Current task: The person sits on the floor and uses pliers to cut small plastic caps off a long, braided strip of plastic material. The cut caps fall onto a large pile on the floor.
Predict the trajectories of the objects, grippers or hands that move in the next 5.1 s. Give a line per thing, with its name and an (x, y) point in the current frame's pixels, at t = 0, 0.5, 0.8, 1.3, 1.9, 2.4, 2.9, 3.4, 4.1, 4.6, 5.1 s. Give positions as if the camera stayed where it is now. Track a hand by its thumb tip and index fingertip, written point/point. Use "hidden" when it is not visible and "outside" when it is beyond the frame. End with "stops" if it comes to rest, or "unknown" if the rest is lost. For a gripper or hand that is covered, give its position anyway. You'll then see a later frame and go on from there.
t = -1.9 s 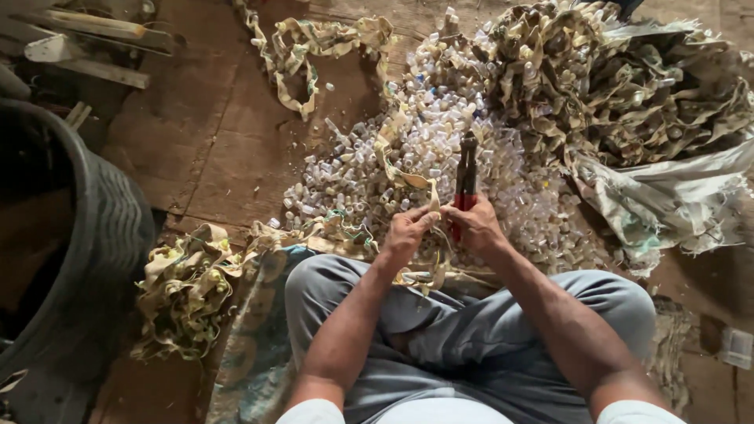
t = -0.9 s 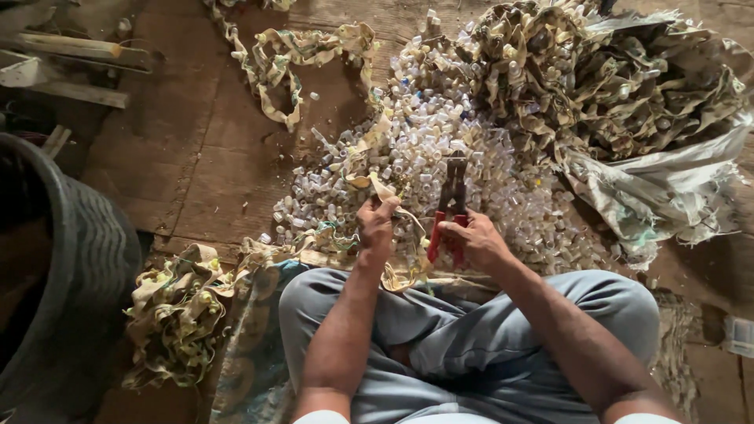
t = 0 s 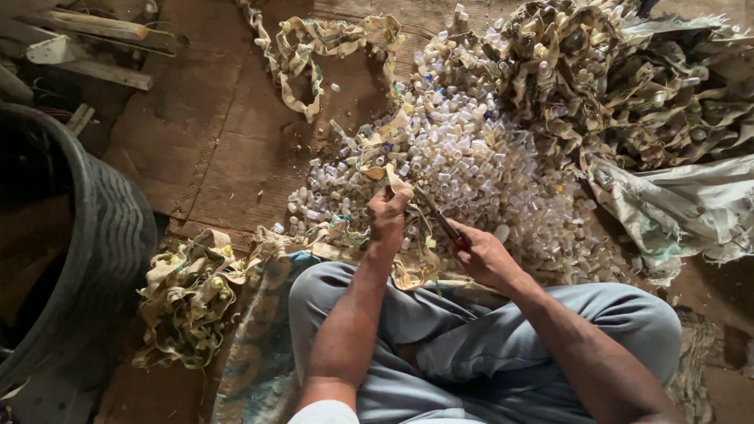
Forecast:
red-handled pliers: (443, 221) (438, 224) (439, 226) (441, 225) (442, 223) (445, 221) (442, 218) (475, 212) (481, 192) (473, 193) (484, 184)
long beige braided plastic strip: (389, 173) (389, 176) (389, 176) (392, 177) (387, 174) (392, 175) (393, 174) (390, 174) (418, 177) stops
left hand: (406, 191)/(407, 187) (407, 193)/(408, 193) (408, 193)/(410, 200) (412, 195)/(413, 204) (411, 190)/(412, 191) (413, 199)/(410, 210) (415, 193)/(417, 198) (408, 195)/(410, 190) (427, 235)/(443, 224) (451, 214)/(450, 212) (448, 213)/(445, 205)
right hand: (459, 255)/(444, 223) (460, 259)/(442, 226) (455, 258)/(440, 228) (460, 261)/(441, 227) (459, 259)/(443, 226) (461, 249)/(454, 217) (452, 250)/(442, 240) (467, 219)/(472, 232) (464, 209)/(465, 203) (456, 217)/(463, 208) (466, 210)/(472, 195)

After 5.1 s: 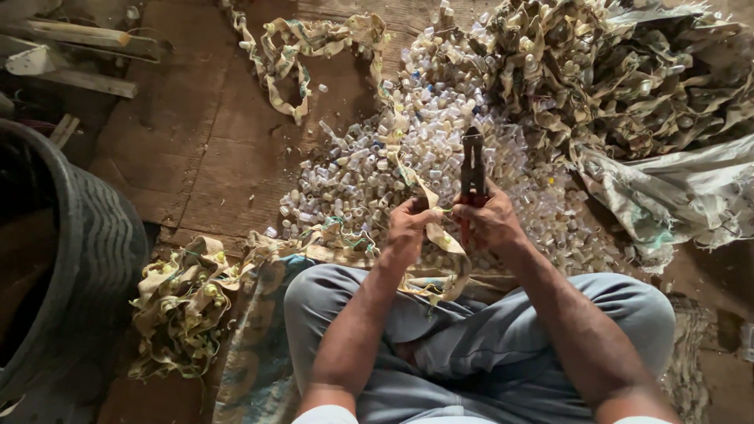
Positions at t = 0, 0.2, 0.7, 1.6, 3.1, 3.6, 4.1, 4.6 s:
red-handled pliers: (472, 181) (469, 194) (459, 200) (457, 215) (439, 219) (451, 215) (452, 209) (470, 184)
long beige braided plastic strip: (409, 174) (396, 174) (387, 175) (379, 174) (386, 172) (381, 173) (396, 170) (418, 169)
left hand: (437, 212)/(435, 204) (424, 202)/(421, 195) (408, 191)/(403, 190) (396, 184)/(391, 182) (410, 189)/(403, 187) (394, 196)/(395, 186) (406, 189)/(412, 199) (434, 216)/(439, 220)
right hand: (455, 208)/(461, 192) (458, 210)/(462, 205) (458, 227)/(455, 216) (454, 250)/(433, 228) (452, 251)/(440, 235) (443, 228)/(452, 247) (449, 229)/(446, 232) (450, 206)/(456, 199)

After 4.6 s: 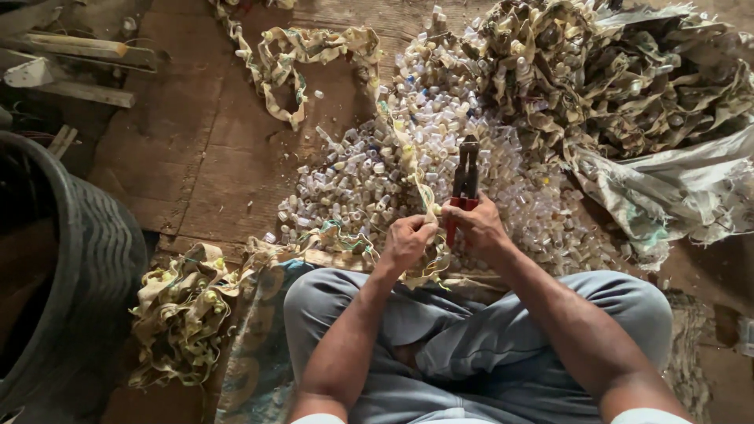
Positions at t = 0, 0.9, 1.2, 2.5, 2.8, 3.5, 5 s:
red-handled pliers: (464, 186) (463, 190) (449, 210) (431, 225) (431, 226) (445, 221) (467, 191)
long beige braided plastic strip: (413, 172) (392, 175) (380, 173) (380, 169) (382, 168) (388, 168) (405, 177)
left hand: (430, 219)/(435, 222) (422, 211)/(418, 207) (410, 200)/(400, 194) (399, 195)/(384, 191) (401, 196)/(384, 188) (402, 196)/(395, 192) (425, 210)/(416, 209)
right hand: (445, 208)/(451, 202) (451, 210)/(455, 205) (446, 235)/(443, 230) (445, 258)/(432, 229) (446, 258)/(430, 228) (441, 231)/(446, 244) (443, 215)/(451, 205)

